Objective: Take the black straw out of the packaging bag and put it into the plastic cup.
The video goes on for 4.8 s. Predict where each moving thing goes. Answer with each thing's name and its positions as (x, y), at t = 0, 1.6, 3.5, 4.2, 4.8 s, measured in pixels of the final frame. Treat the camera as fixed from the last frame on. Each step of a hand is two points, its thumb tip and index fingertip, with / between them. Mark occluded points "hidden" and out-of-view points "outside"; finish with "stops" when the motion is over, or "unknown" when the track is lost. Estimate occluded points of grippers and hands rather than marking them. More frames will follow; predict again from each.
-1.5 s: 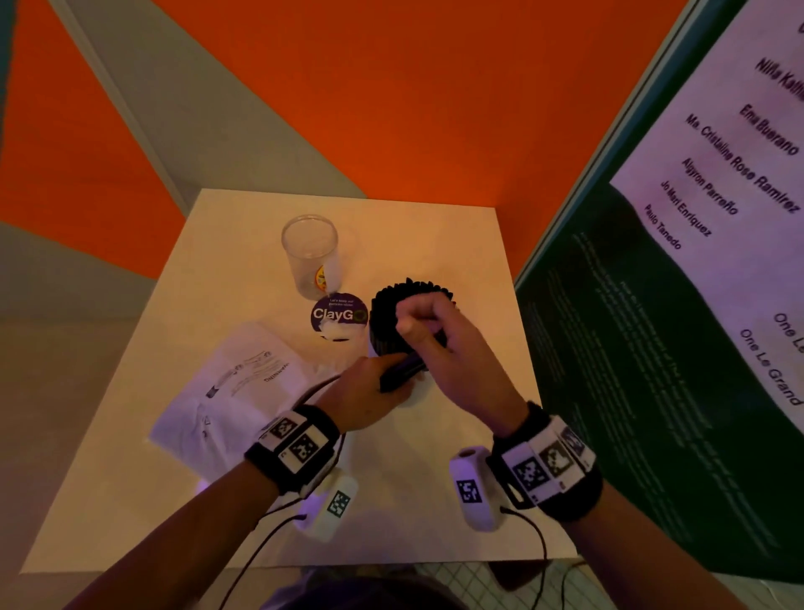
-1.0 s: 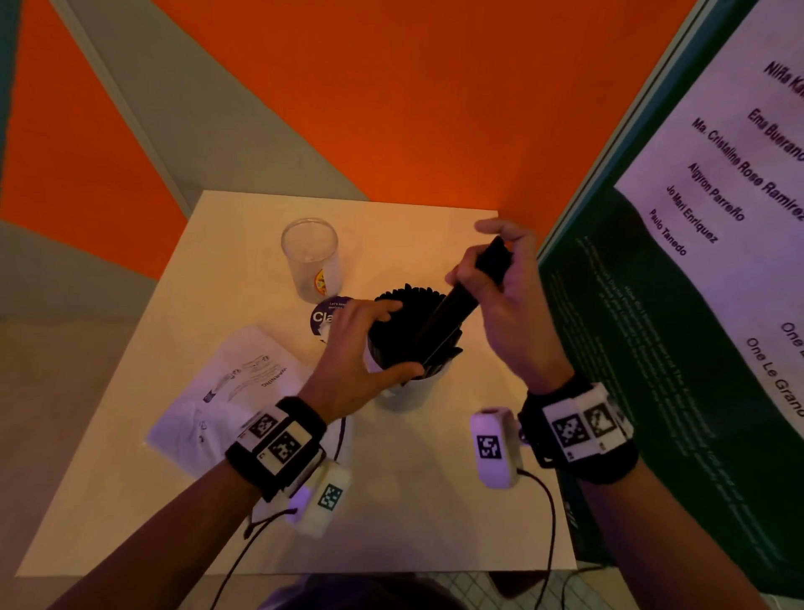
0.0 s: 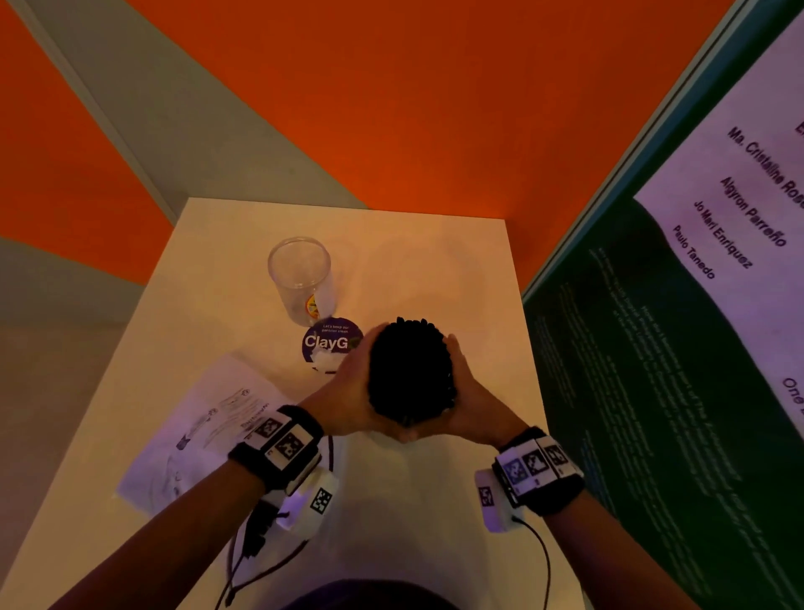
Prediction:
frosted bag with black zipper: (214, 434) (238, 459) (264, 482) (284, 497) (284, 497)
bunch of black straws: hidden hidden hidden (422, 494) (428, 438)
left hand: (411, 433)/(392, 322) (286, 451)/(275, 388) (325, 496)/(335, 464) (411, 483)/(418, 474) (438, 456)/(446, 436)
right hand: (409, 433)/(435, 332) (389, 477)/(397, 460) (307, 502)/(306, 513) (418, 507)/(419, 459) (411, 447)/(428, 405)

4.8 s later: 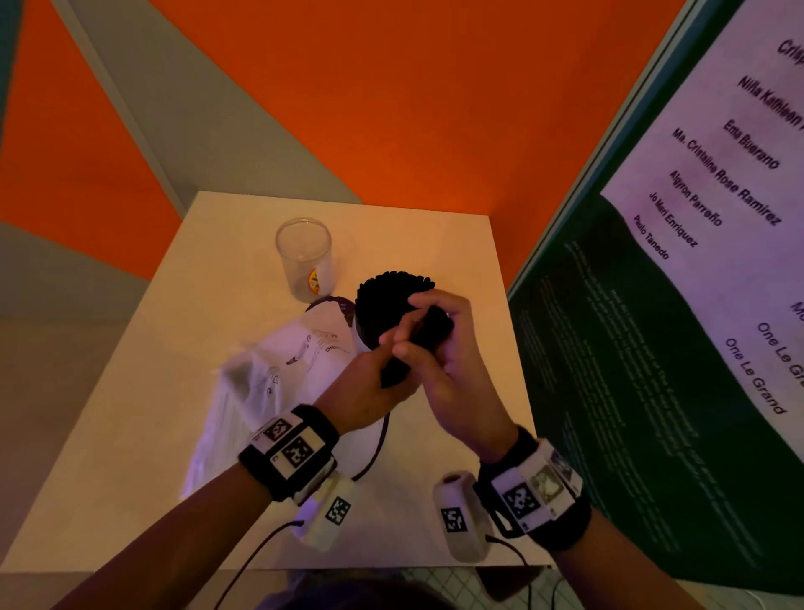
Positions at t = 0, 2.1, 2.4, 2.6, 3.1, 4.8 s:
frosted bag with black zipper: (301, 371) (254, 374) (261, 371) (260, 387) (296, 374) (274, 370)
bunch of black straws: hidden hidden (338, 457) (362, 432) (419, 376) hidden
left hand: (424, 376)/(430, 355) (315, 409)/(328, 391) (319, 408)/(335, 386) (359, 443)/(376, 387) (402, 390)/(411, 388) (304, 389)/(312, 379)

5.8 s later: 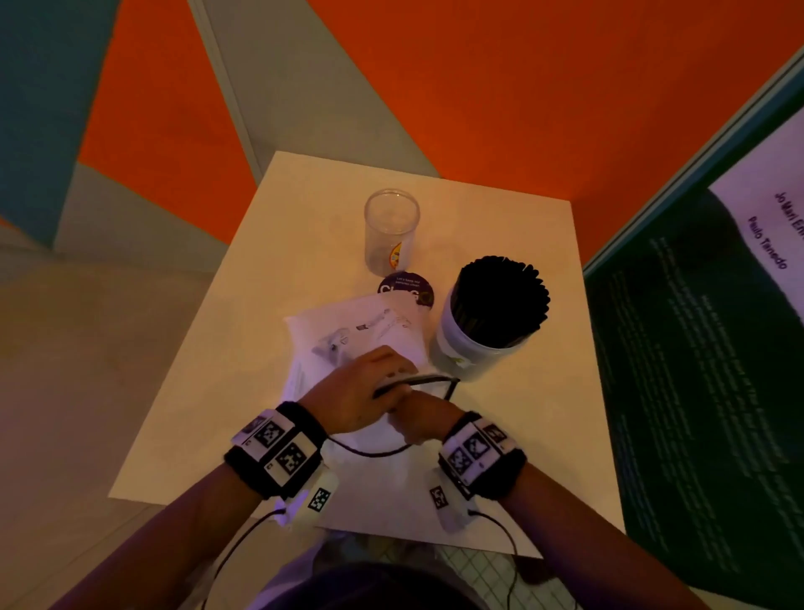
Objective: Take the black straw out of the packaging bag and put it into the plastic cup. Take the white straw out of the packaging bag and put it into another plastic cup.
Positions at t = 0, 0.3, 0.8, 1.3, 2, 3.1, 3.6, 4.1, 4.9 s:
large plastic cup of black straws: (492, 316) (492, 316) (492, 316) (492, 316) (494, 308) (495, 289) (502, 290) (493, 290) (565, 252)
frosted bag with black zipper: (364, 348) (353, 352) (349, 345) (349, 345) (349, 345) (349, 345) (349, 345) (349, 345) (490, 354)
bunch of black straws: hidden (476, 396) (528, 363) (544, 332) hidden hidden hidden hidden hidden
left hand: (408, 385)/(417, 373) (465, 420)/(462, 361) (493, 377)/(506, 364) (541, 369)/(536, 331) (494, 348)/(458, 277) (490, 325)/(471, 234) (548, 307)/(551, 259) (487, 301)/(472, 236) (515, 402)/(528, 335)
right hand: (393, 414)/(386, 418) (529, 403)/(521, 408) (577, 302)/(545, 307) (565, 302)/(572, 286) (506, 308)/(504, 274) (501, 321)/(524, 252) (490, 338)/(527, 259) (498, 332)/(526, 267) (553, 286)/(598, 223)

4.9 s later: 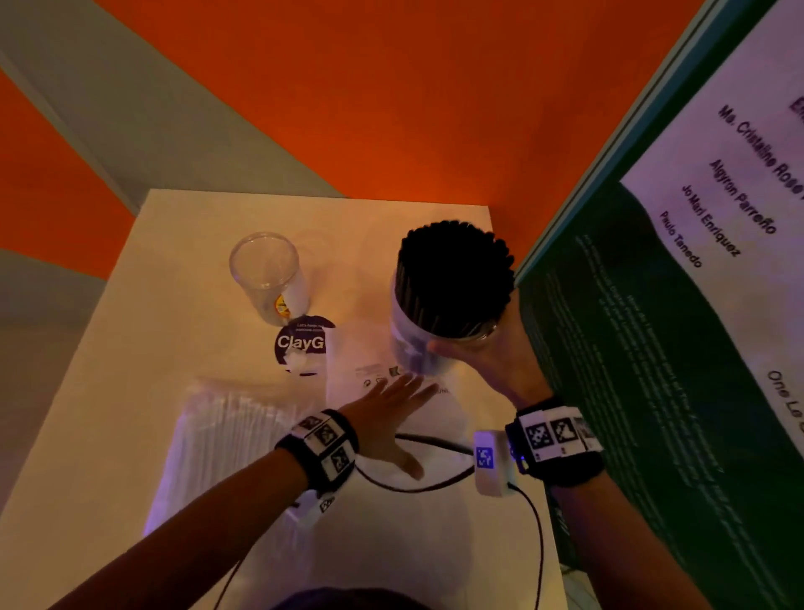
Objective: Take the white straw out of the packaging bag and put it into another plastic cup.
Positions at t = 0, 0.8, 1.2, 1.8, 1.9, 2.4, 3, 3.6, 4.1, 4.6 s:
large plastic cup of black straws: (448, 297) (428, 330) stops
frosted bag with black zipper: (396, 409) (325, 502) stops
clear bag of white straws: (226, 459) (207, 471) (146, 436) (127, 480) (139, 488) (70, 563) (33, 604) (142, 510) (130, 480) (127, 480)
left hand: (419, 472)/(433, 384) (210, 396)/(220, 386) (139, 369)/(146, 355) (150, 391)/(162, 380) (127, 399)/(144, 384) (30, 451)/(17, 422) (19, 470)/(8, 431) (69, 416)/(31, 420) (76, 464)/(74, 425) (105, 454)/(88, 388)
right hand: (431, 346)/(474, 266) (294, 351)/(298, 327) (268, 304)/(267, 308) (251, 390)/(243, 380) (269, 389)/(259, 386) (12, 481)/(8, 433) (72, 465)/(37, 460) (212, 453)/(210, 455) (176, 440)/(172, 412) (167, 475)/(133, 407)

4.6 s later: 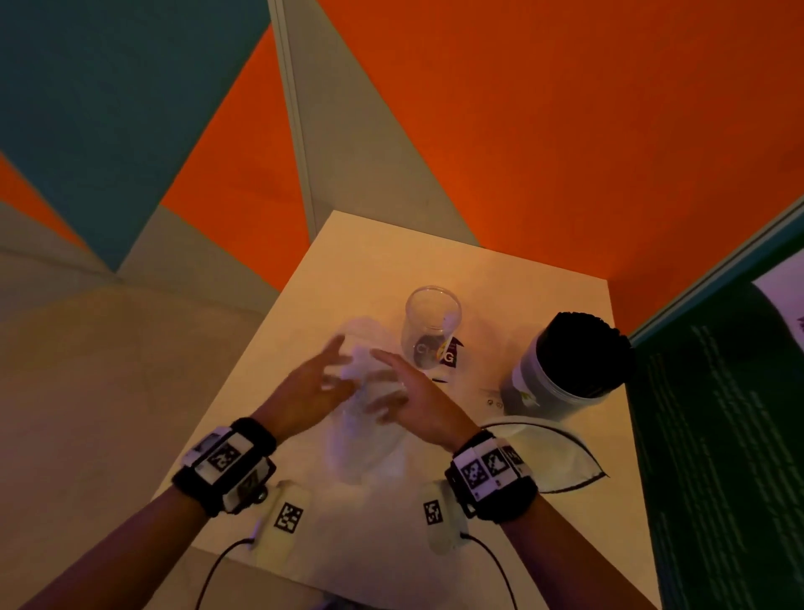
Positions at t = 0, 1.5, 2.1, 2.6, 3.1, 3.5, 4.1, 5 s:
clear bag of white straws: (364, 402) (365, 421) (377, 454) (379, 446) (393, 449) (436, 437) (436, 437) (409, 444)
bunch of white straws: hidden hidden hidden hidden (460, 473) (458, 388) (519, 296) (443, 369)
left hand: (350, 380)/(344, 331) (340, 442)/(365, 402) (384, 487)/(399, 452) (403, 489)/(417, 456) (449, 491)/(447, 443) (468, 414)/(465, 428) (437, 375)/(433, 346) (431, 470)/(423, 442)
right hand: (382, 411)/(370, 353) (384, 501)/(412, 469) (400, 484)/(398, 471) (411, 482)/(413, 456) (487, 470)/(481, 474) (488, 387)/(504, 334) (538, 273)/(541, 261) (462, 477)/(455, 482)

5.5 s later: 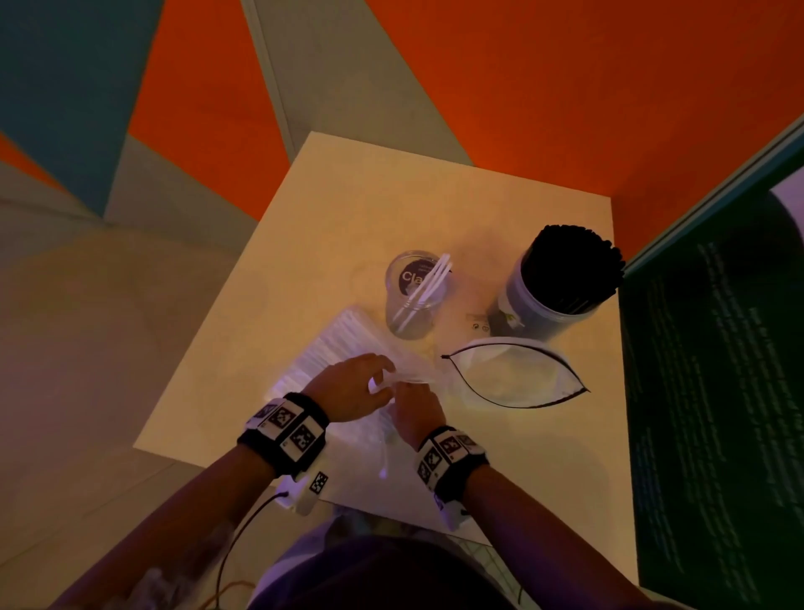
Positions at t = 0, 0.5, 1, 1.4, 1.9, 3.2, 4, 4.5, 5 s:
clear bag of white straws: (345, 371) (341, 371) (375, 356) (375, 356) (375, 356) (342, 362) (330, 375) (341, 368) (341, 368)
bunch of white straws: hidden hidden (479, 364) (462, 339) (469, 252) hidden hidden hidden hidden
bunch of white straws: hidden hidden hidden hidden hidden hidden hidden (468, 341) (455, 302)
left hand: (393, 388)/(394, 368) (408, 398)/(412, 355) (466, 375)/(476, 359) (458, 348)/(467, 353) (461, 288)/(457, 265) (396, 382)/(400, 359) (404, 390)/(410, 364) (456, 352)/(461, 355) (452, 314)/(465, 316)
right hand: (393, 398)/(390, 380) (427, 403)/(430, 396) (486, 360)/(504, 359) (480, 260)/(455, 290) (470, 231)/(472, 218) (390, 396)/(392, 378) (431, 406)/(436, 397) (486, 265)/(486, 280) (459, 267)/(457, 255)

